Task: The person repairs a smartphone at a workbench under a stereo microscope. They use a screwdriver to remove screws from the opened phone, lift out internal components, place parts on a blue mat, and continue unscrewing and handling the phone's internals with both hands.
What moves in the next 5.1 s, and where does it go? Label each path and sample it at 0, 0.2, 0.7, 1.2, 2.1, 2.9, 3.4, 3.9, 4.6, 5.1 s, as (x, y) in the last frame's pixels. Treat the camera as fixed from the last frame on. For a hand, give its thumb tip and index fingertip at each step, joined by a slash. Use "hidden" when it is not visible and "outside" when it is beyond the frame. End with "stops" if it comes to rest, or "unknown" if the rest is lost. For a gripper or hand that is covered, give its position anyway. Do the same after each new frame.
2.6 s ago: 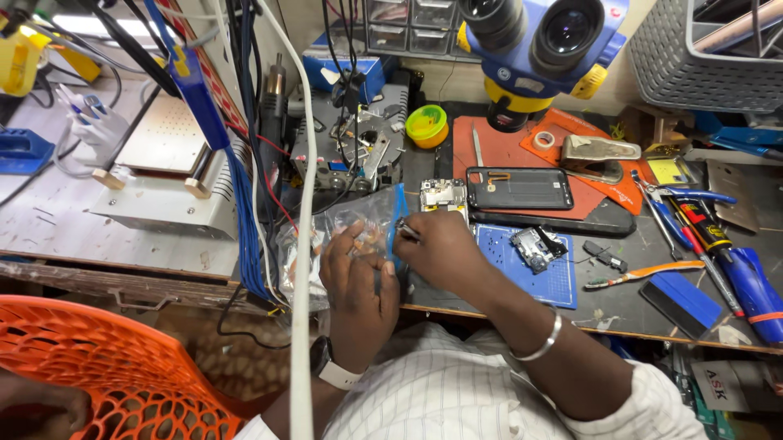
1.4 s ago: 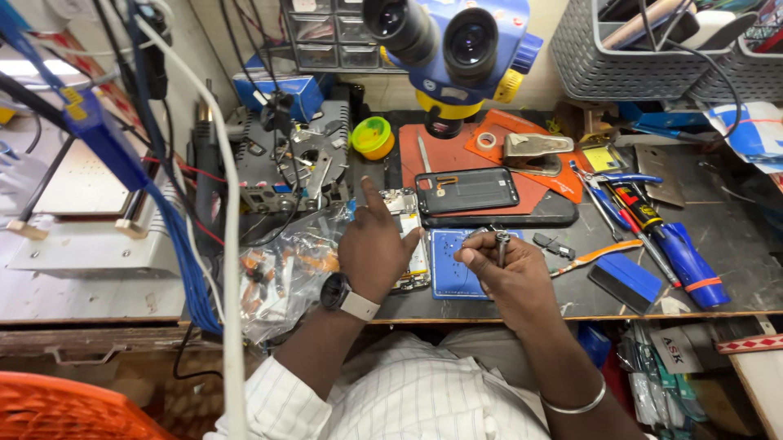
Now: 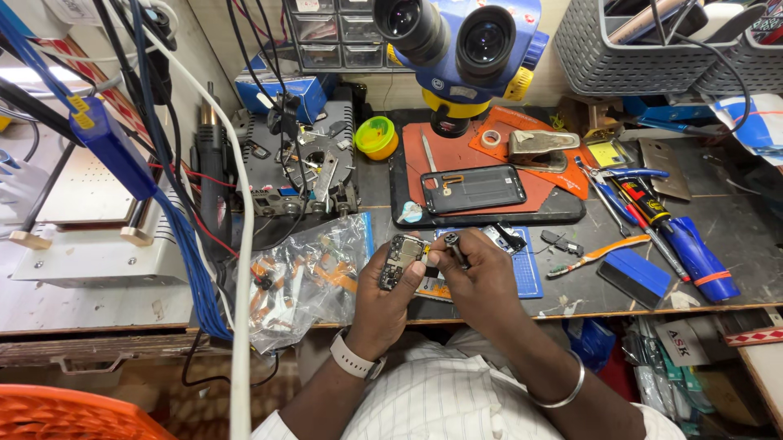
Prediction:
opened smartphone with exposed battery: (422, 271) (421, 270) (421, 275) (426, 282) (430, 286) (431, 286) (430, 287) (414, 270) (425, 287) (432, 293)
precision screwdriver: (456, 251) (454, 250) (453, 250) (452, 240) (446, 235) (444, 235) (439, 236) (447, 253) (448, 261) (479, 253)
left hand: (420, 265)/(420, 244) (422, 267)/(423, 245) (423, 275)/(422, 243) (424, 279)/(422, 248) (423, 283)/(422, 252) (420, 281)/(420, 251) (415, 265)/(410, 254) (396, 250)/(394, 243) (405, 263)/(402, 257) (403, 265)/(401, 259)
right hand: (432, 255)/(438, 253) (429, 252)/(436, 249) (429, 256)/(442, 257) (427, 258)/(438, 261) (430, 263)/(434, 262) (425, 263)/(427, 258) (422, 260)/(426, 256) (431, 274)/(442, 247) (436, 274)/(443, 257) (462, 262)/(481, 263)

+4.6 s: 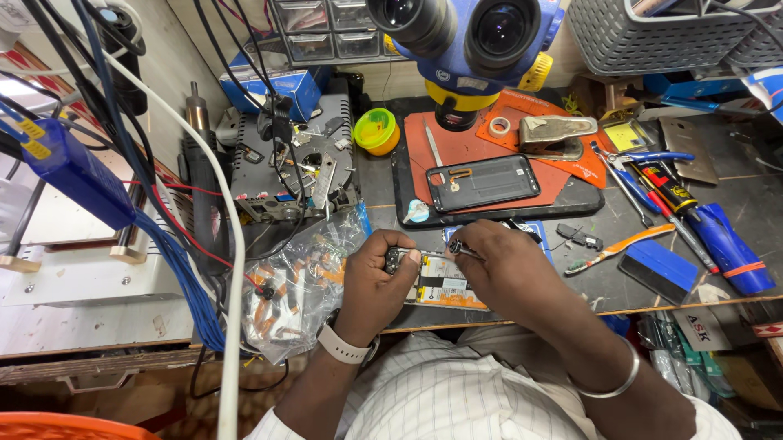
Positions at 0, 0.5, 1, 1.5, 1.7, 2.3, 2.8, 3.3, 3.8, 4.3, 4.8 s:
opened smartphone with exposed battery: (439, 280) (447, 285) (437, 271) (436, 273) (438, 279) (443, 281) (442, 287) (445, 292) stops
precision screwdriver: (464, 249) (497, 238) (522, 276) (511, 263) (520, 238) (465, 227) (454, 241) (463, 253) (472, 250) (484, 257) (487, 241)
left hand: (416, 254)/(413, 248) (414, 256)/(411, 249) (400, 251)/(396, 244) (400, 254)/(396, 246) (408, 255)/(405, 249) (410, 252)/(407, 248) (414, 257)/(411, 249) (416, 265)/(413, 258) stops
right hand: (451, 264)/(458, 245) (479, 250)/(499, 250) (482, 290)/(506, 281) (489, 269)/(504, 271) (495, 246)/(498, 237) (443, 262)/(446, 224) (437, 263)/(452, 255) (446, 278)/(441, 266) (458, 281)/(461, 272) (472, 290)/(457, 272) (472, 265)/(463, 268)

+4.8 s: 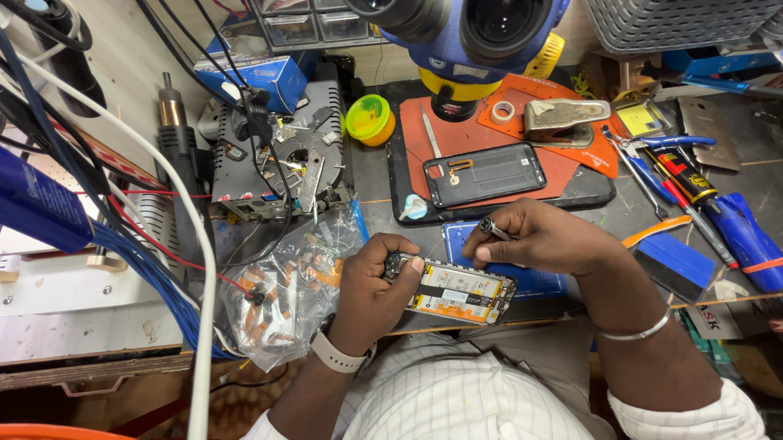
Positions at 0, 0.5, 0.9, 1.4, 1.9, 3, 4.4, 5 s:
opened smartphone with exposed battery: (451, 291) (444, 290) (432, 282) (433, 286) (435, 291) (439, 293) (447, 279) (471, 345)
precision screwdriver: (495, 231) (465, 250) (454, 261) (453, 271) (459, 305) (462, 311) (518, 275) (537, 304)
left hand: (418, 261)/(414, 255) (416, 258)/(413, 251) (415, 258)/(412, 247) (417, 269)/(415, 248) (420, 284)/(414, 271) (425, 288)/(421, 273) (406, 266)/(397, 263) (459, 311)/(463, 318)
right hand: (480, 258)/(470, 260) (438, 271)/(456, 261) (447, 269)/(441, 252) (447, 280)/(443, 260) (449, 294)/(448, 278) (449, 293)/(453, 282) (483, 300)/(480, 266) (509, 337)/(492, 314)

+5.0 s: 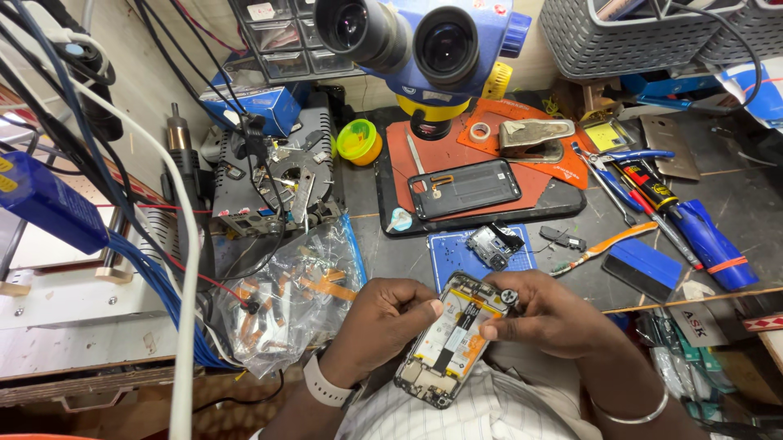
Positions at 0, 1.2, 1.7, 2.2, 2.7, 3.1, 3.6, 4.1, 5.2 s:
opened smartphone with exposed battery: (450, 340) (444, 349) (445, 347) (443, 341) (442, 346) (442, 348) (439, 350) stops
precision screwdriver: (510, 299) (504, 278) (493, 274) (476, 288) (472, 315) (471, 317) (473, 295) (478, 298) (479, 289)
left hand: (438, 307)/(443, 315) (432, 298)/(438, 300) (434, 294)/(446, 293) (430, 286)/(441, 295) (434, 288)/(438, 301) (439, 289)/(432, 304) (440, 291)/(438, 294) (437, 293)/(435, 292) (437, 297)/(436, 291)
right hand: (485, 330)/(471, 312) (464, 297)/(465, 270) (458, 287)/(463, 271) (469, 296)/(467, 283) (484, 312)/(466, 298) (487, 312)/(465, 297) (453, 310)/(452, 299) (449, 303)/(454, 290) (452, 305)/(455, 296)

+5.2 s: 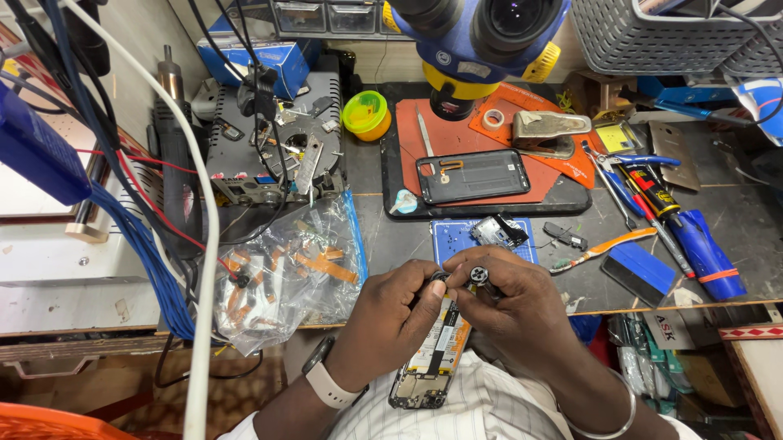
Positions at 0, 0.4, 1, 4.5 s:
precision screwdriver: (483, 281) (483, 278) (493, 266) hidden
left hand: (442, 286)/(440, 279) (442, 287)/(444, 280) (449, 304)/(444, 285) (463, 242)/(458, 235)
right hand: (453, 295)/(458, 286) (453, 294)/(458, 289) (460, 302)/(458, 284) (459, 241)/(466, 210)

